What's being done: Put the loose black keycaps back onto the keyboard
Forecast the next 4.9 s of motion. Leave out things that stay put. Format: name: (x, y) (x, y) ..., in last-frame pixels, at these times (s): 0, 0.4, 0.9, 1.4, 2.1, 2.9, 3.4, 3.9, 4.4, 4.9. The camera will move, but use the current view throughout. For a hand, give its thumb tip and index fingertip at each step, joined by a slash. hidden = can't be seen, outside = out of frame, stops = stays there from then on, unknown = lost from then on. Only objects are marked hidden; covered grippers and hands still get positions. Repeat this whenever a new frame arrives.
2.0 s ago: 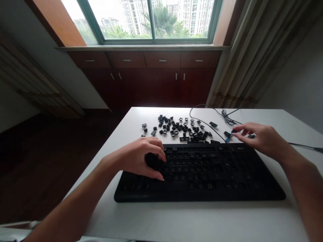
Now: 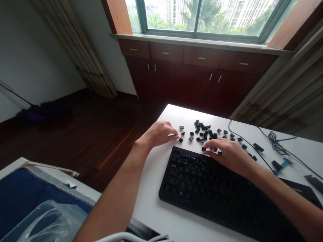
small black keycap: hidden hidden (206, 139) (214, 144) (217, 178) (216, 178) hidden hidden hidden hidden
left hand: (179, 137)/(177, 138) (180, 137)/(180, 136) (182, 133)/(181, 132) (183, 133)/(181, 133) (188, 137)/(182, 139) (189, 138)/(183, 140) (185, 132)/(182, 135) (185, 132)/(183, 135) (189, 134)/(187, 135) (196, 140)/(194, 140)
right hand: (207, 153)/(204, 149) (207, 145)/(206, 144) (204, 141)/(203, 140) (215, 149)/(214, 145) (223, 185)/(215, 178) (223, 186)/(217, 184) (199, 146)/(197, 148) (195, 150)/(194, 152) (216, 181)/(214, 170) (218, 203)/(219, 182)

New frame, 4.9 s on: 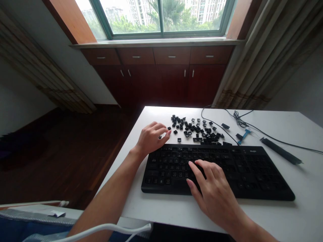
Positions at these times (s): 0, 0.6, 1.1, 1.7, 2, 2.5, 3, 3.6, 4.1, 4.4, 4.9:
black-handled wire keycap puller: (281, 151) (281, 151) (281, 151) (281, 151) (281, 151) (279, 150) (287, 145) (264, 140) (231, 156) (199, 189) (208, 196)
left hand: (170, 134)/(169, 134) (171, 170)/(174, 158) (175, 185)/(176, 169) (174, 185)/(176, 170) (174, 185)/(175, 169) (184, 180)/(185, 163) (184, 181)/(184, 163) (185, 182)/(184, 163) (185, 184)/(183, 164) (184, 199)/(189, 186) (181, 209)/(189, 204)
right hand: (192, 180)/(190, 163) (196, 188)/(192, 173) (192, 186)/(190, 170) (183, 176)/(183, 163) (188, 184)/(186, 168) (272, 148)/(274, 140) (278, 145)/(284, 140) (254, 148)/(248, 131) (215, 166)/(210, 150) (203, 200)/(191, 188) (201, 203)/(196, 200)

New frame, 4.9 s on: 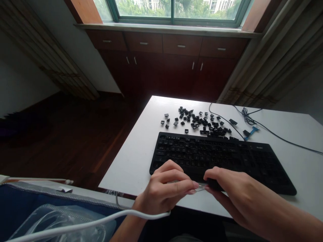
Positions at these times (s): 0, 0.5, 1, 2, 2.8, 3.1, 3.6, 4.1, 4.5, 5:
black-handled wire keycap puller: (213, 184) (218, 156) (213, 157) (206, 149) (203, 146) (200, 145) hidden hidden hidden hidden
left hand: (190, 191)/(200, 186) (192, 170)/(191, 152) (186, 167)/(187, 157) (192, 172)/(194, 154) (192, 172)/(194, 154) (192, 169)/(193, 153) (204, 159)/(198, 138) (201, 154)/(197, 136) (199, 155)/(197, 137) (199, 155)/(197, 137)
right hand: (210, 187)/(204, 184) (209, 159)/(209, 155) (203, 158)/(206, 157) (204, 150)/(209, 151) (202, 149)/(206, 149) (200, 149)/(202, 148) (201, 145)/(207, 150) (203, 150)/(205, 152) stops

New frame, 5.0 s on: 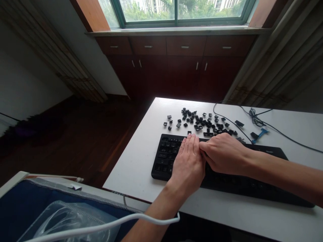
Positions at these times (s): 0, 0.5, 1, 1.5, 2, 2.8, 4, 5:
black-handled wire keycap puller: hidden (205, 142) (270, 146) (298, 153) (305, 159) (301, 158) stops
small black keycap: hidden hidden hidden hidden hidden (210, 136) (191, 152) (191, 155)
left hand: (202, 158)/(201, 139) (204, 154)/(199, 137) (203, 159)/(199, 143) (213, 140)/(204, 138) (210, 139)/(205, 138) (206, 140)/(209, 133) (183, 134)/(184, 135) (185, 136)/(185, 137)
right hand: (207, 152)/(209, 155) (210, 146)/(217, 149) (254, 147)/(259, 148) (288, 147)/(287, 148) (292, 158)/(293, 150) (219, 148)/(214, 134) (198, 156)/(192, 153) (196, 159)/(190, 158)

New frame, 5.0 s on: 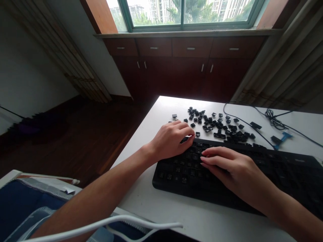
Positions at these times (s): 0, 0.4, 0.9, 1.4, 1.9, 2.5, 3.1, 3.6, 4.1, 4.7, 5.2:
small black keycap: hidden hidden hidden hidden hidden hidden (205, 114) (216, 110) (215, 114) (208, 128) (207, 136)
small black keycap: hidden hidden hidden hidden hidden hidden hidden hidden (201, 111) (200, 116) (203, 122)
left hand: (194, 137)/(194, 137) (196, 139)/(196, 140) (195, 138)/(195, 139) (179, 122)/(180, 122) (184, 124)/(184, 124) (189, 126)/(189, 124) (198, 128)/(199, 129) (202, 127)/(204, 128) (198, 111)/(202, 108) (199, 115)/(203, 114) (202, 123)/(204, 120)
right hand: (209, 165)/(201, 163) (207, 169)/(198, 161) (206, 144)/(208, 154) (186, 132)/(186, 132) (197, 122)/(197, 126) (195, 121)/(198, 117) (206, 114)/(204, 112) (220, 110)/(215, 108) (219, 112)/(213, 111) (210, 129)/(208, 127) (208, 134)/(206, 134)

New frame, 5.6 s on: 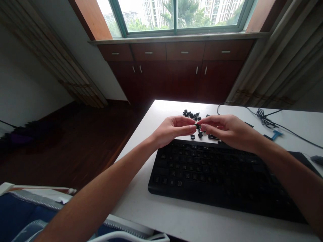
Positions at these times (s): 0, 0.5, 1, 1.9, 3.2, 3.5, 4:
small black keycap: (198, 126) (201, 128) (203, 131) (214, 153) (211, 154) stops
left hand: (195, 128)/(196, 123) (199, 131)/(200, 127) (200, 131)/(198, 128) (204, 137)/(202, 136) stops
right hand: (202, 129)/(197, 125) (206, 133)/(200, 128) (204, 135)/(200, 132) (216, 158)/(215, 153) (214, 158)/(222, 161) (216, 157)/(223, 160) (216, 158)/(218, 159)

